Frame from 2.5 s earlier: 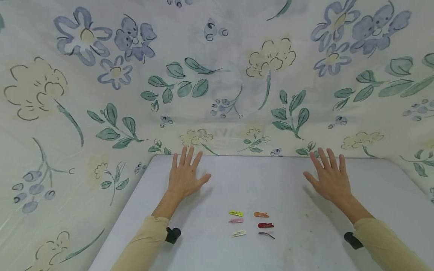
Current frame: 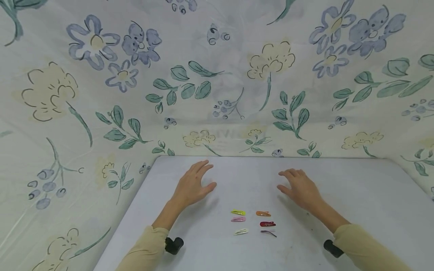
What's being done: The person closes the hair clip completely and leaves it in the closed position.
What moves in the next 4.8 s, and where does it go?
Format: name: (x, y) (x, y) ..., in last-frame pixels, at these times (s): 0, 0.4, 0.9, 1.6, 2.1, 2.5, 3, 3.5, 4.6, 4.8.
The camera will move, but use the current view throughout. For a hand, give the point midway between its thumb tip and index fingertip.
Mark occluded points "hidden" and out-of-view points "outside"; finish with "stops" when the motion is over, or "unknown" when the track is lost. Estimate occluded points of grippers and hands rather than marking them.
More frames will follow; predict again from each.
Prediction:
right hand: (267, 180) (260, 184) (254, 189) (247, 196) (243, 198) (237, 201) (232, 207) (232, 211) (233, 209) (235, 206)

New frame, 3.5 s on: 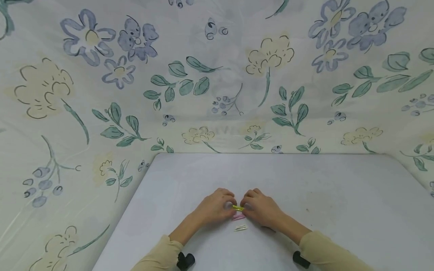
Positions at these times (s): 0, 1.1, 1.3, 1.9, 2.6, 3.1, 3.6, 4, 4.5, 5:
yellow hair clip: (238, 208) (240, 207) (240, 202) (244, 192) (248, 185) (252, 180) stops
left hand: (224, 207) (225, 202) (226, 199) (229, 189) (233, 184) (237, 179) (239, 177) stops
right hand: (231, 208) (233, 206) (234, 203) (237, 193) (242, 187) (246, 180) stops

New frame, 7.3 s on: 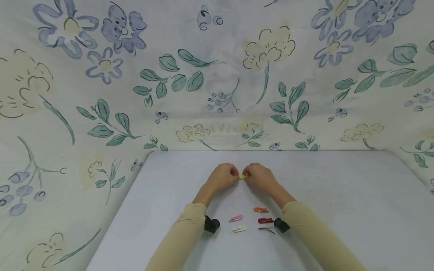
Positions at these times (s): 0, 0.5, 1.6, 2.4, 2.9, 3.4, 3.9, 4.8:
left hand: (226, 176) (225, 177) (221, 177) (220, 193) (223, 208) (223, 217) (222, 219) (220, 219)
right hand: (234, 176) (234, 177) (239, 177) (233, 193) (231, 206) (230, 214) (230, 217) (230, 218)

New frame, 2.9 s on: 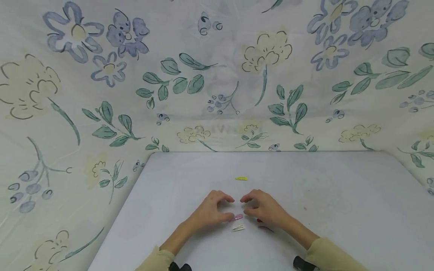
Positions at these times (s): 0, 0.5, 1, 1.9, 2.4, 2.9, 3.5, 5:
pink hair clip: (237, 218) (237, 218) (236, 218) (236, 219) (237, 213) (241, 203) (245, 196) (253, 177)
left hand: (223, 208) (223, 216) (222, 218) (220, 218) (222, 212) (226, 204) (230, 195) (239, 178)
right hand: (231, 205) (230, 213) (230, 216) (230, 217) (231, 210) (235, 201) (237, 196) (246, 176)

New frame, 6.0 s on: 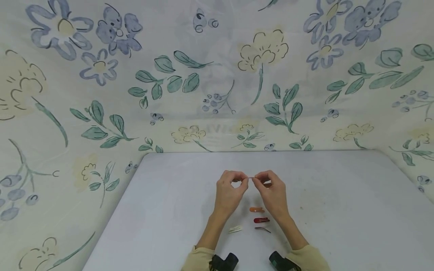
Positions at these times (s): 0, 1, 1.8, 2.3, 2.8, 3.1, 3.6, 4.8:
pink hair clip: (250, 178) (249, 178) (247, 180) (243, 179) (238, 174) (238, 176) (237, 181) (237, 183)
left hand: (236, 178) (234, 179) (235, 180) (229, 178) (224, 174) (224, 176) (223, 181) (223, 182)
right hand: (243, 177) (242, 177) (238, 179) (234, 179) (229, 175) (229, 176) (229, 181) (230, 182)

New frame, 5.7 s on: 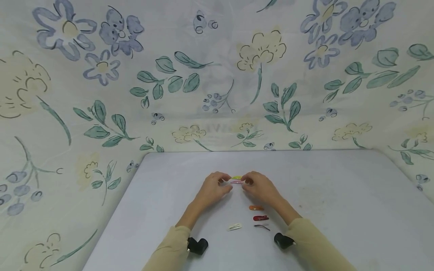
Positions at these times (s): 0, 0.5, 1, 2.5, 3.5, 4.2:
left hand: (220, 181) (216, 183) (215, 185) (219, 207) (221, 225) (220, 229)
right hand: (231, 183) (233, 180) (236, 182) (228, 208) (228, 223) (228, 227)

